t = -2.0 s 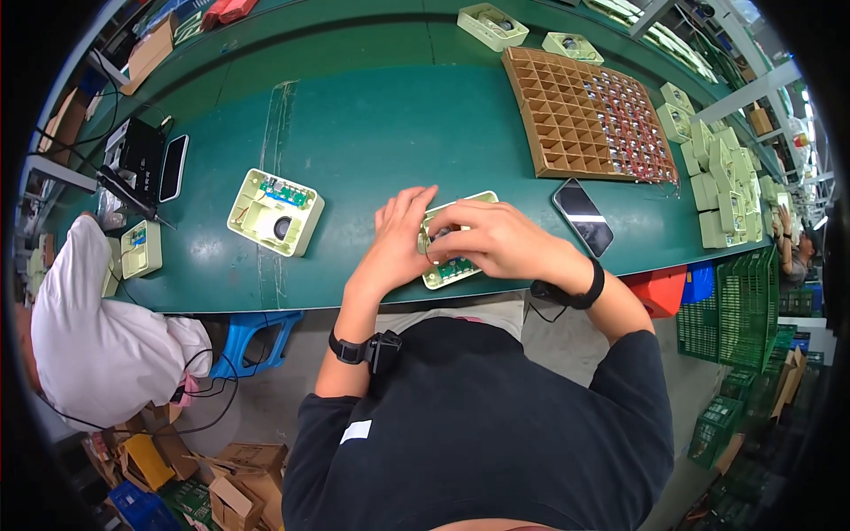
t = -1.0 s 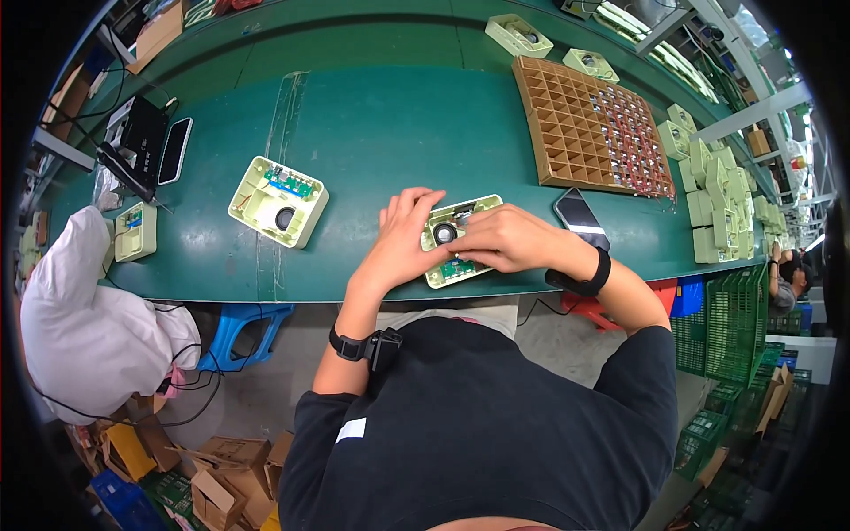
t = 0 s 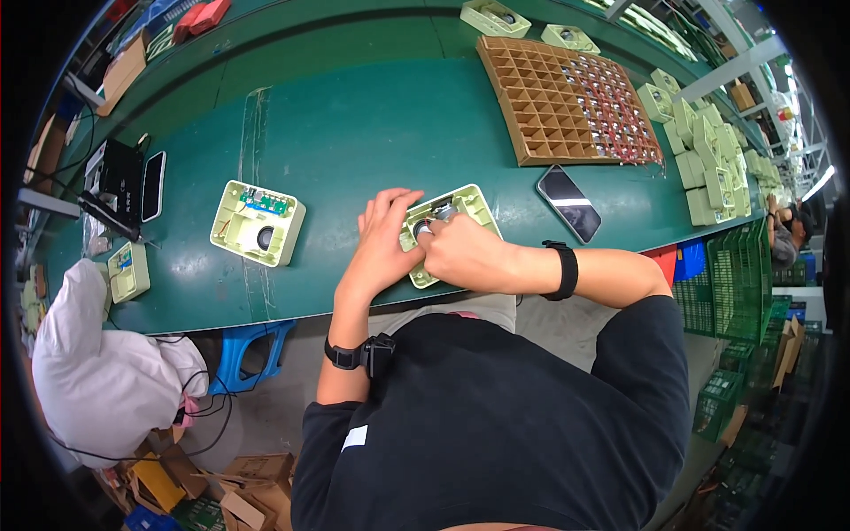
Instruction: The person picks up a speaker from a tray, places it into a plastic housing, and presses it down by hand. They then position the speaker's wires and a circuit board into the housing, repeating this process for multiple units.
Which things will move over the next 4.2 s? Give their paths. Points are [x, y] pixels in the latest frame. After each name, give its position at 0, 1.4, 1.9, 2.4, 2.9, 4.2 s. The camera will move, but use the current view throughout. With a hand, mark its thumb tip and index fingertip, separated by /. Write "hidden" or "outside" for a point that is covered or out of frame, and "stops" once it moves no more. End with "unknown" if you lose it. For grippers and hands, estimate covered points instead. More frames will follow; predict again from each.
left hand: [421, 241]/[419, 195] [436, 222]/[433, 204] [437, 222]/[435, 204] [441, 220]/[437, 204] [441, 221]/[443, 204] [292, 244]/[268, 236]
right hand: [451, 259]/[451, 253] [448, 278]/[461, 200] [494, 269]/[482, 247] [472, 251]/[468, 244] [459, 254]/[459, 250] [455, 262]/[459, 242]

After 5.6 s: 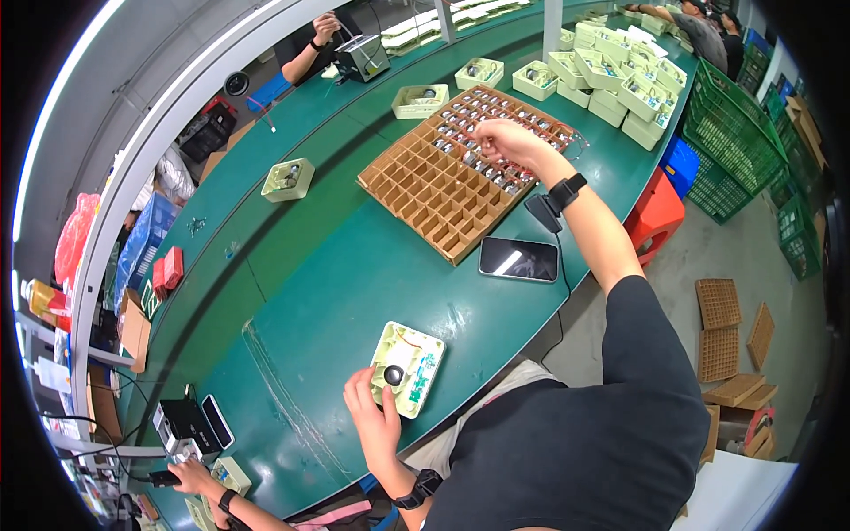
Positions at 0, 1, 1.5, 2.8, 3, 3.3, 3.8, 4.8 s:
pale green plastic housing: [404, 369] [386, 376] [386, 376] [399, 372] [399, 375] [396, 378] [396, 376] [400, 373]
small round speaker with wires: [473, 157] [408, 394] [414, 382] [393, 352] stops
left hand: [382, 388]/[371, 371] [430, 396]/[406, 395] [431, 393]/[398, 384] [418, 381]/[357, 364] [418, 380]/[350, 370] [420, 381]/[351, 370] [415, 380]/[355, 369] [409, 382]/[356, 368]
right hand: [474, 140]/[479, 147] [415, 382]/[418, 371] [421, 384]/[414, 368] [411, 403]/[396, 409] [412, 407]/[398, 414] [398, 390]/[391, 392] [413, 370]/[413, 368] [426, 377]/[421, 372]

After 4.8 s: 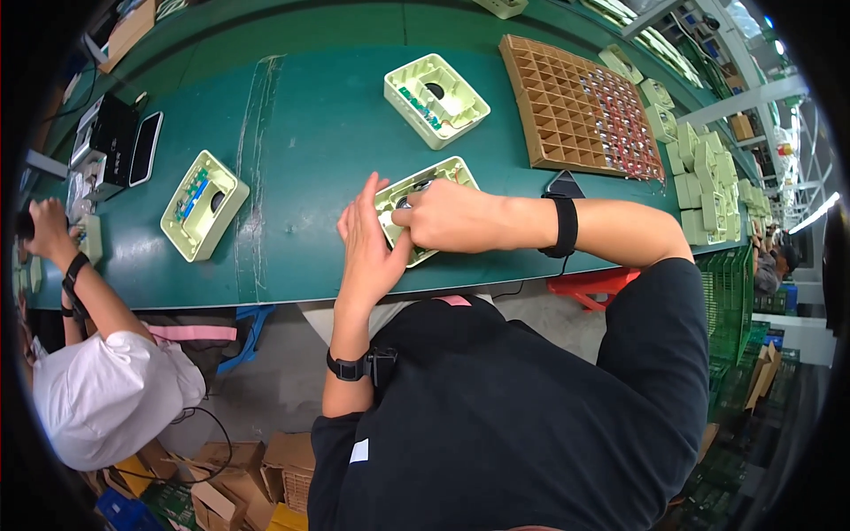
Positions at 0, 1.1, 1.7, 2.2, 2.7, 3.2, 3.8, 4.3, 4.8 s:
pale green plastic housing: [428, 211] [447, 209] [437, 208] [435, 214] [386, 179] [330, 89] outside stops
pale green plastic housing: [437, 100] [437, 100] [437, 100] [437, 100] [437, 100] [437, 100] [437, 100] [414, 164] [410, 167]
small round speaker with wires: [422, 187] [422, 187] [422, 187] [388, 177] [352, 168] [295, 92] hidden hidden hidden
left hand: [409, 229]/[374, 174] [402, 228]/[374, 179] [404, 229]/[374, 180] [406, 239]/[377, 187] [362, 243]/[328, 221] [323, 128]/[283, 131] [425, 145]/[399, 124] [393, 190]/[381, 183] [392, 192]/[384, 185]
right hand: [431, 236]/[430, 228] [454, 212]/[449, 202] [455, 224]/[456, 220] [430, 226]/[431, 224] [551, 223]/[572, 204] [544, 241]/[565, 228] [550, 226]/[559, 215] [636, 175]/[638, 165] [645, 156]/[649, 158]

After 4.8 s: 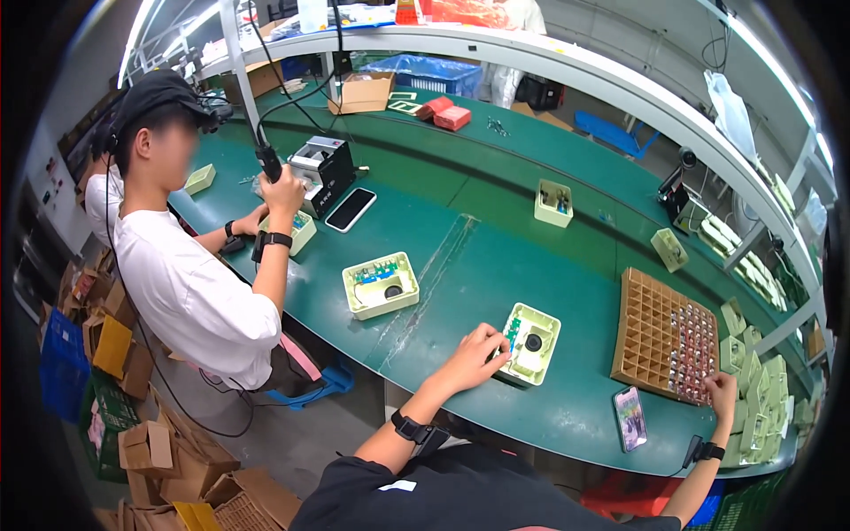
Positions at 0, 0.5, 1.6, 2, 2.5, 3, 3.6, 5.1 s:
pale green plastic housing: [527, 344] [529, 343] [527, 343] [523, 341] [524, 342] [528, 346] [544, 359] [559, 410]
small round speaker with wires: hidden [687, 374] [697, 374] [704, 370] [709, 378] [723, 399] [589, 400] [579, 414]
left hand: [506, 356]/[503, 349] [520, 361]/[521, 345] [526, 389]/[528, 380] [521, 389]/[522, 380] [518, 389]/[520, 381] [522, 395]/[524, 385] [518, 373]/[519, 358] [539, 383]/[550, 364]
right hand: [705, 383]/[708, 384] [721, 342]/[718, 351] [699, 383]/[711, 362] [707, 371]/[713, 361] [702, 373]/[713, 365] [722, 389]/[729, 386] [605, 401]/[588, 379] [573, 421]/[584, 420]

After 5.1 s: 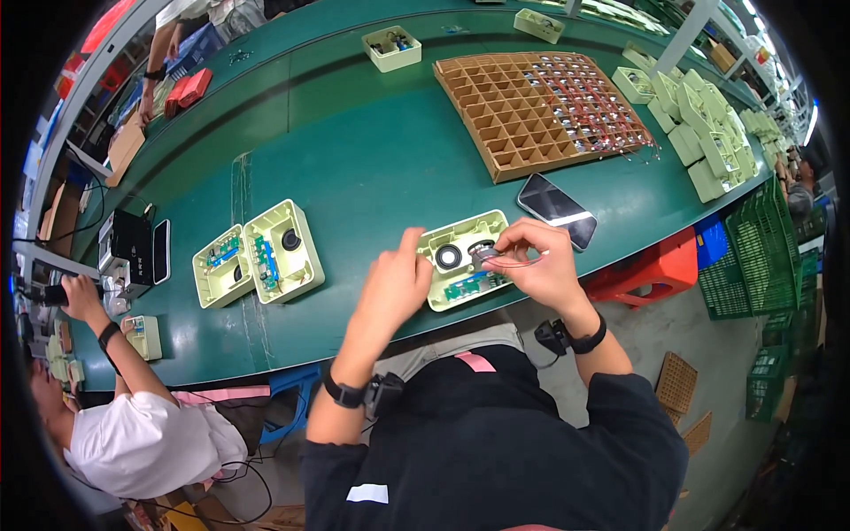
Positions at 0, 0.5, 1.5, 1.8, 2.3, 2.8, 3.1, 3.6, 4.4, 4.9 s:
pale green plastic housing: [466, 260] [459, 267] [462, 266] [458, 276] [453, 278] stops
small round speaker with wires: [483, 254] [459, 247] [458, 243] [450, 249] stops
left hand: [419, 250]/[415, 220] [424, 274]/[416, 256] [426, 272]/[419, 254] [419, 269]/[415, 251] [414, 274]/[404, 255] [441, 300]/[428, 296] [447, 300]/[433, 296] [439, 306]/[436, 301] [427, 302]/[433, 295] [427, 301]/[433, 295]
right hand: [488, 264]/[499, 254] [471, 246]/[473, 239] [475, 249]/[463, 239] [480, 271]/[458, 266] [461, 293]/[441, 294] [449, 291]/[435, 283] [452, 284]/[435, 278] [456, 305]/[443, 294] [479, 296]/[474, 289] [478, 296]/[474, 287]

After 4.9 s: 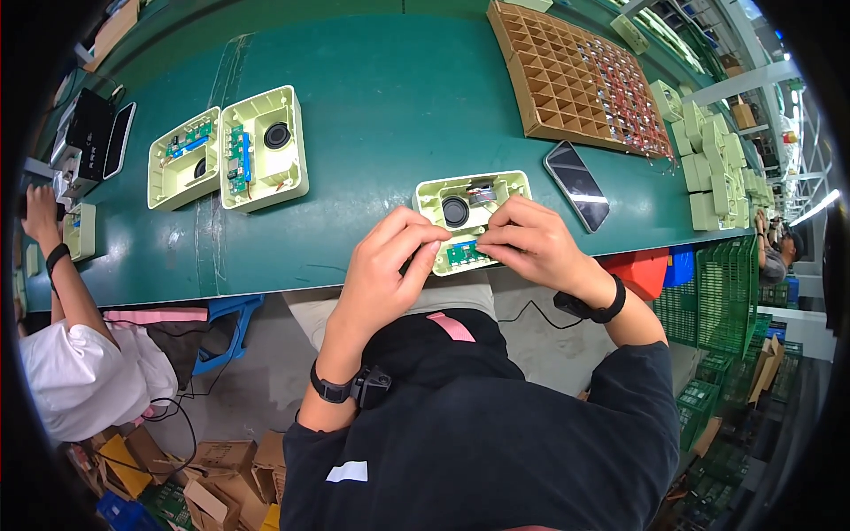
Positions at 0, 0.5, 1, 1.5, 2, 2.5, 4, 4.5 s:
left hand: [432, 242]/[442, 237] [435, 244]/[443, 239] [434, 243]/[444, 237] [437, 243]/[447, 237] [438, 249]/[446, 241] [438, 250]/[449, 242] [444, 251]/[449, 240] [417, 232]/[416, 218]
right hand: [485, 251]/[485, 240] [489, 253]/[488, 244] [491, 251]/[489, 246] [496, 248]/[480, 245] [528, 201]/[537, 195] [529, 204]/[533, 198] [518, 259]/[515, 249] [502, 249]/[502, 230]

